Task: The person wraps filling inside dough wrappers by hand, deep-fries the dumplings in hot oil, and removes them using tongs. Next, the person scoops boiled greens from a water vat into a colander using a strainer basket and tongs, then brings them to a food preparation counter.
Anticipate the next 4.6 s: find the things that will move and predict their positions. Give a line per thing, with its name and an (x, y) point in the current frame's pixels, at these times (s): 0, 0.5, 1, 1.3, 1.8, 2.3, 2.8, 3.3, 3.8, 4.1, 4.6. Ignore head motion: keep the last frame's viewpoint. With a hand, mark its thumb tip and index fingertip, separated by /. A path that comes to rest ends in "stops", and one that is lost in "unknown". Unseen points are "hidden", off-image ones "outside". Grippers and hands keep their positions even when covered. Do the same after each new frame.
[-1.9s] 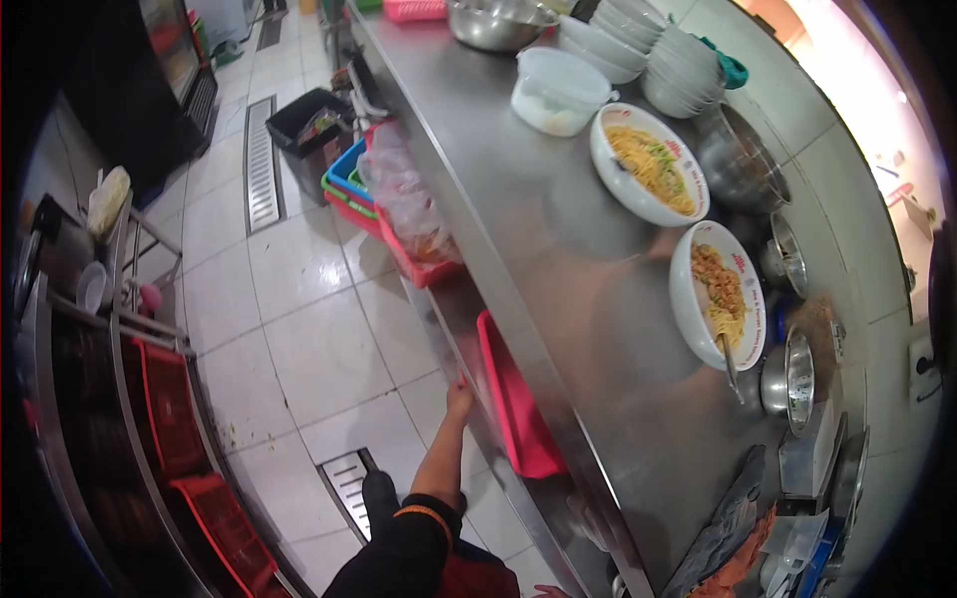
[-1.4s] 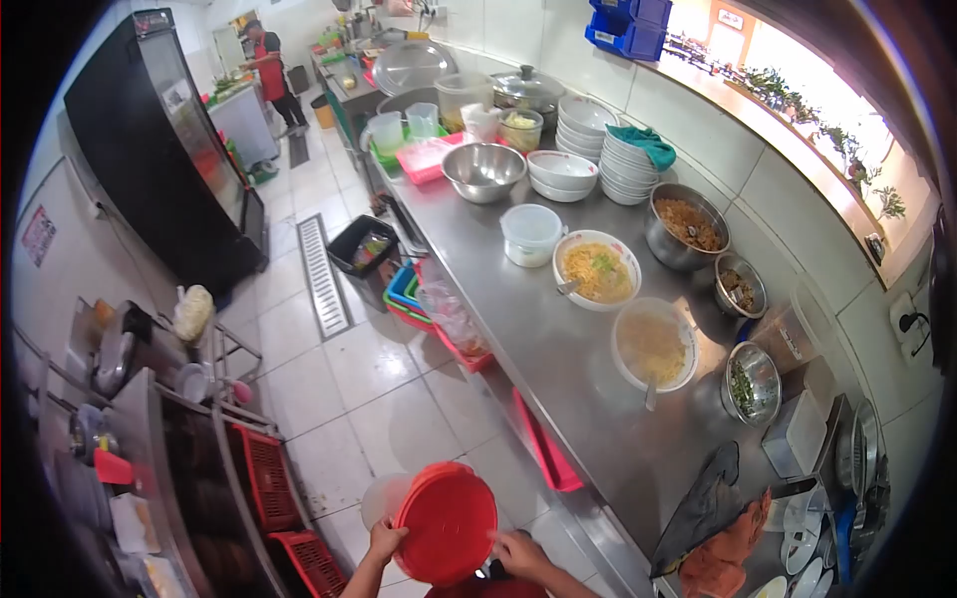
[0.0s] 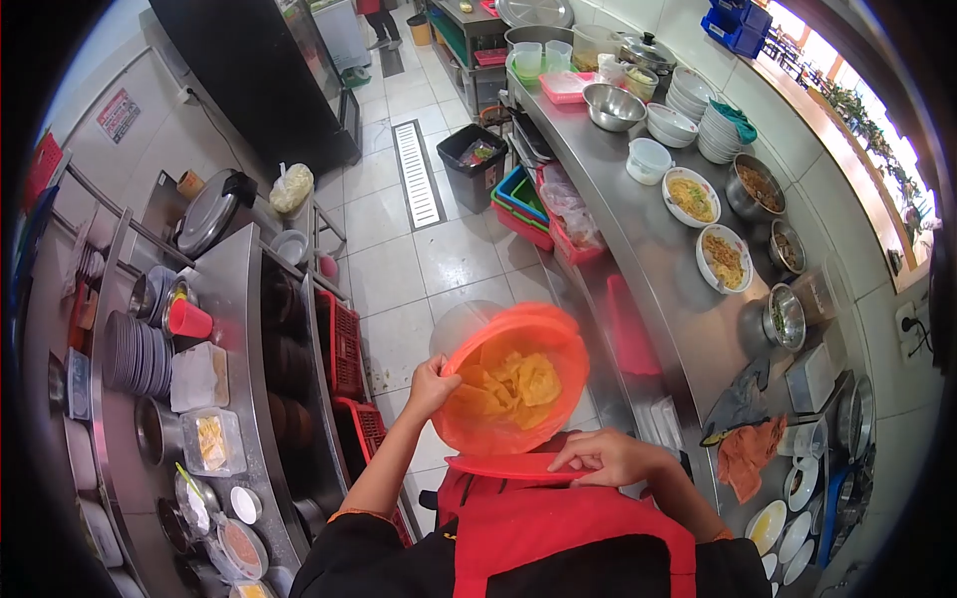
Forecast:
plastic tub with orange-red rim: (505, 377) (533, 368) (504, 353) (504, 347) (538, 315) (559, 287) (561, 286) (539, 307) (533, 353) (552, 416) (578, 403)
round red lid: (516, 466) (530, 459) (530, 459) (530, 459) (530, 459) (530, 459) (530, 459) (575, 334) (526, 394) (551, 419) (584, 397)
fried yellow wonton sheet: hidden hidden (497, 395) (547, 373) (701, 208) (685, 173) (689, 187) stops
left hand: (456, 377)/(446, 378) (475, 372)/(463, 373) (456, 359)/(443, 361) (451, 352)/(448, 352) (478, 326)/(476, 324) (506, 312)/(504, 307) (509, 312)/(508, 305) (479, 334)/(481, 320) (464, 363)/(476, 369) (530, 389)/(513, 386) (579, 359)/(571, 365)
right hand: (576, 480)/(560, 469) (525, 411)/(526, 396) (513, 402)/(520, 394) (560, 356)/(564, 356) (724, 187)/(726, 185) (702, 164)/(704, 160) (706, 189)/(704, 177) (632, 325)/(623, 319) (580, 375)/(588, 373) (599, 424)/(601, 435) (614, 422)/(610, 422)

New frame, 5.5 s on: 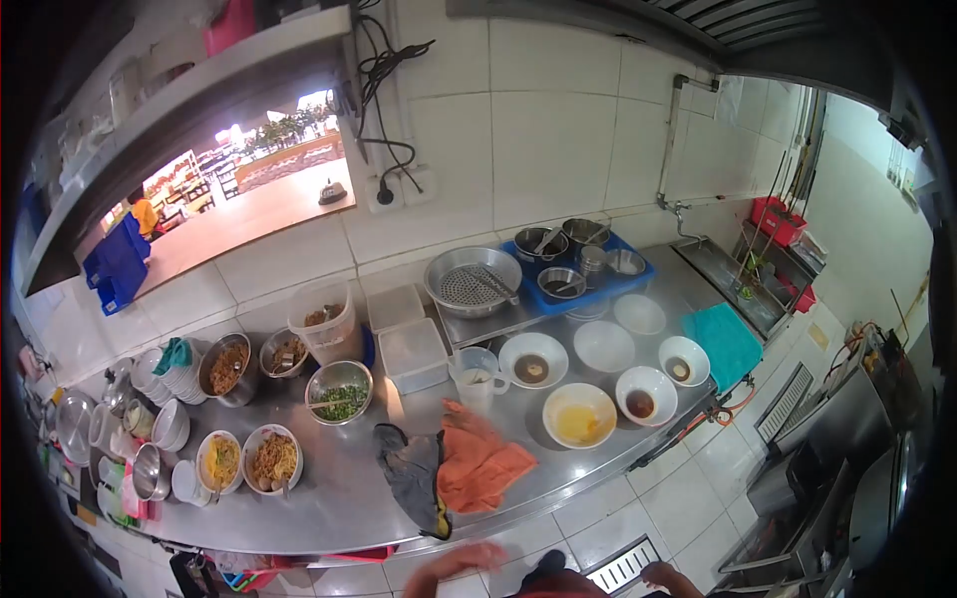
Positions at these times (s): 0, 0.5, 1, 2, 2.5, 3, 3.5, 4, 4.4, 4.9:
round metal colander: (473, 281) (472, 279) (459, 276) (728, 311) (735, 313) stops
metal tongs: (492, 284) (491, 284) (457, 285) (735, 307) (741, 307) (740, 312) (743, 306) (750, 301) (748, 299) (729, 288)
strainer basket with wooden handle: hidden (749, 287) (749, 287) (763, 273) (776, 267) (772, 295) (780, 270) stops
boiled leafy greens: hidden hidden (766, 263) (771, 269) (785, 259) (787, 276) (793, 257) stops
left hand: (486, 550)/(499, 546) (508, 290)/(478, 317) (454, 302)/(452, 301) (731, 335)/(724, 333) (735, 336)/(729, 334) (738, 339)/(725, 341) (738, 329)/(728, 334) (741, 327)/(730, 328) (738, 329)/(730, 323) (728, 320)/(716, 323)
right hand: (637, 578)/(637, 581) (715, 477)/(710, 475) (787, 370)/(781, 370) (769, 248)/(767, 248) (792, 234)/(787, 244) (799, 286)/(795, 290) (804, 255)/(803, 258) (810, 250)/(809, 249) stops

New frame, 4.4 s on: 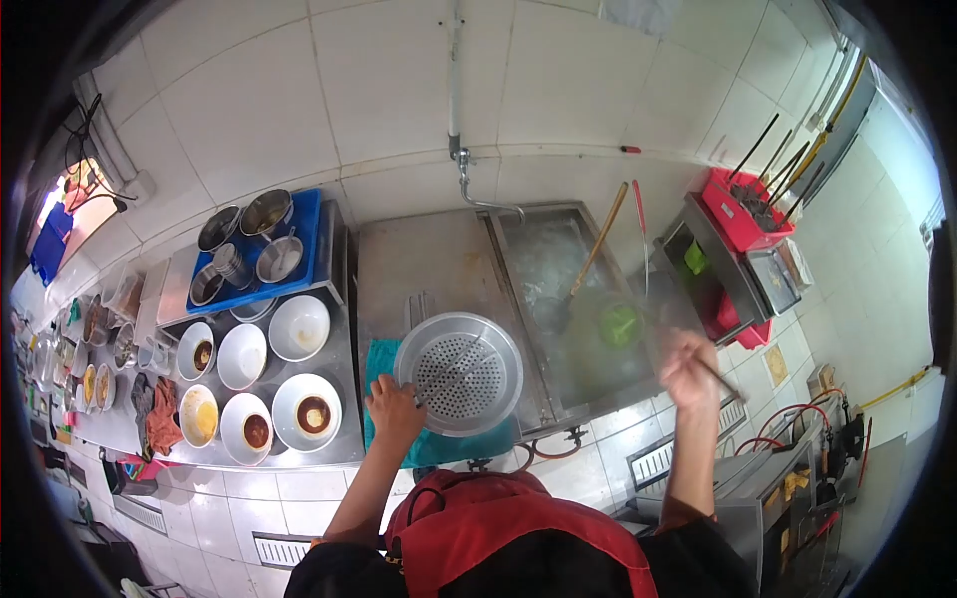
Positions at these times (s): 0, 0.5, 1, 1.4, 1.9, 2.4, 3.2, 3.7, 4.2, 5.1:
round metal colander: (458, 374) (458, 374) (459, 373) (492, 348) (499, 330) (468, 319) (465, 309) (460, 313) (453, 332) (465, 351)
metal tongs: (441, 374) (397, 343) (393, 338) (415, 332) (426, 331) (384, 315) (372, 295) (363, 300) (366, 322) (385, 349)
strainer basket with wooden handle: (618, 321) (595, 331) (602, 330) (600, 327) (520, 293) (471, 299) (454, 252) (448, 271) (455, 270) (479, 289)
boiled leafy greens: (619, 324) (582, 332) (591, 331) (588, 328) (518, 322) (496, 344) (484, 323) (481, 329) (470, 344) (468, 354)
left hand: (420, 407)/(409, 392) (397, 389)/(382, 382) (411, 377)/(409, 370) (450, 369)/(447, 359) (462, 357)/(460, 352) (425, 353)/(426, 345) (412, 337)/(414, 328) (409, 344)/(406, 335) (408, 359)/(408, 352) (427, 378)/(422, 374)
right hand: (684, 331)/(684, 332) (674, 346)/(668, 345) (658, 340)/(660, 345) (658, 363)/(655, 368) (535, 474)/(540, 462) (501, 457)/(506, 449) (521, 436)/(525, 431) (518, 437)/(521, 433) (512, 435)/(517, 433) (521, 437)/(527, 430)

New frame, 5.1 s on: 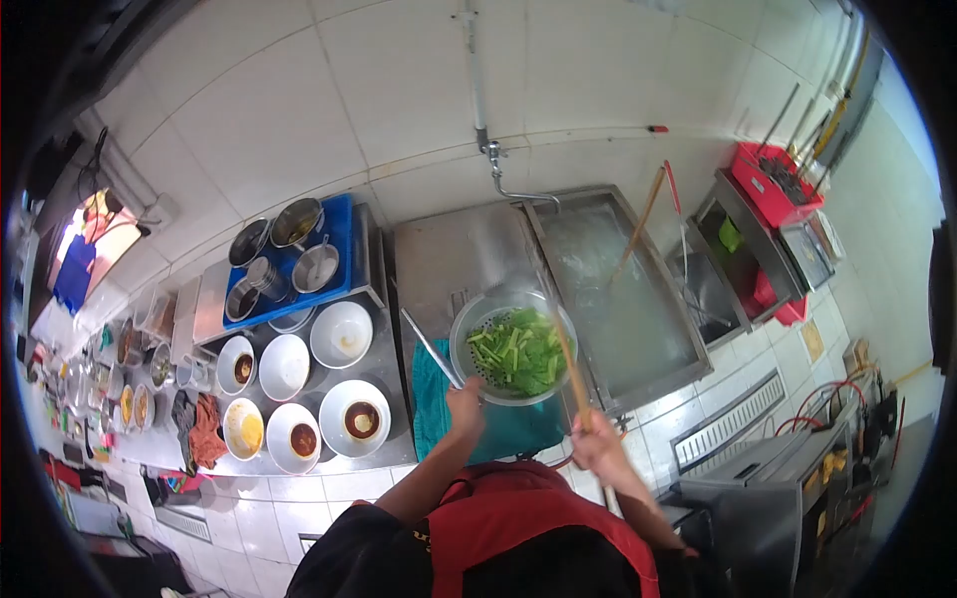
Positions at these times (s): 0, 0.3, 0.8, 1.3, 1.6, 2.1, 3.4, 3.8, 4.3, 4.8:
metal tongs: (432, 350) (431, 358) (497, 329) (566, 361) (680, 317) hidden (524, 312) (540, 327) (557, 343) (545, 373)
strainer basket with wooden handle: (523, 284) (531, 254) (489, 294) (506, 308) (500, 309) (514, 275) (501, 242) (514, 259) (561, 258) (507, 279)
left hand: (476, 376)/(471, 373) (462, 380)/(463, 388) (518, 391)/(549, 390) (566, 420)/(579, 411) (511, 375)/(522, 354) (578, 372)/(582, 354) (575, 363)/(570, 339) (584, 378)/(581, 354) (629, 383)/(629, 359) (611, 385)/(606, 362)
right hand: (575, 432)/(580, 424) (638, 361)/(631, 361) (550, 434)/(541, 427) (559, 379)/(555, 388) (660, 338)/(659, 332) (571, 369)/(581, 352) (580, 383)/(589, 366) (589, 382)/(592, 361) (610, 403)/(615, 385) (611, 408)/(609, 390)

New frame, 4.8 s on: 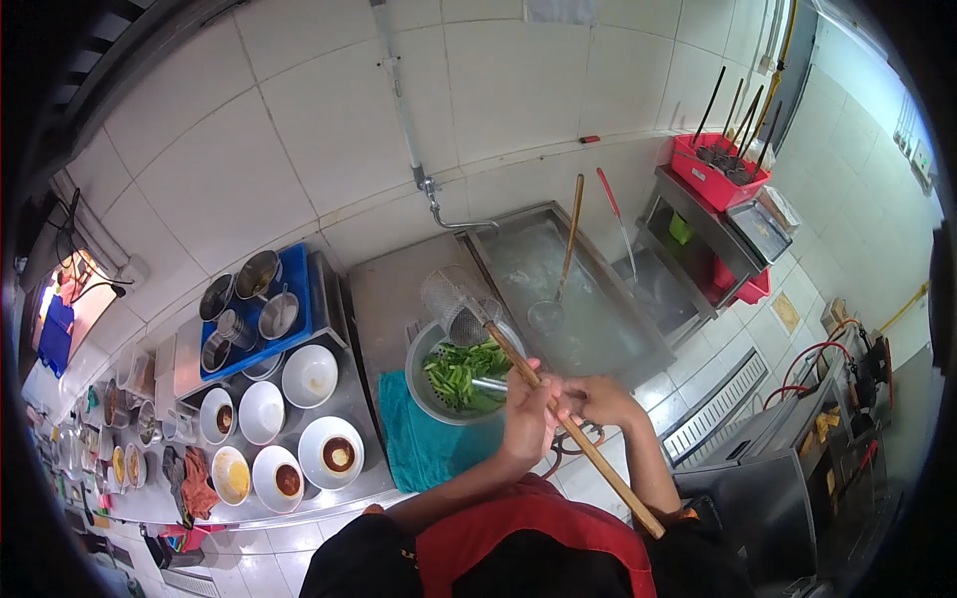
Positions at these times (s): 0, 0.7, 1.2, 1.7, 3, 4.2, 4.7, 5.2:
round metal colander: (464, 371) (464, 371) (464, 371) (464, 371) (271, 485) (146, 494) (158, 472) (152, 473)
metal tongs: (493, 384) (609, 435) (612, 437) (586, 387) (303, 461) (132, 463) (122, 444) (118, 441)
strainer basket with wooden handle: (456, 305) (602, 319) (576, 330) (576, 330) hidden hidden hidden hidden
boiled leafy greens: (464, 372) (464, 372) (464, 372) (464, 372) (279, 490) (150, 495) (159, 475) (152, 476)
left hand: (548, 383)/(541, 362) (645, 326)/(649, 323) (617, 272)/(628, 279) (423, 337)/(408, 328) (256, 529)/(262, 512) (154, 522)/(156, 515) (157, 497)/(158, 488) (148, 497)/(154, 488)
right hand: (563, 408)/(559, 391) (623, 465)/(622, 453) (632, 467)/(632, 453) (621, 412)/(619, 396) (330, 456)/(322, 445) (132, 450)/(133, 451) (122, 441)/(122, 435) (116, 438)/(115, 430)

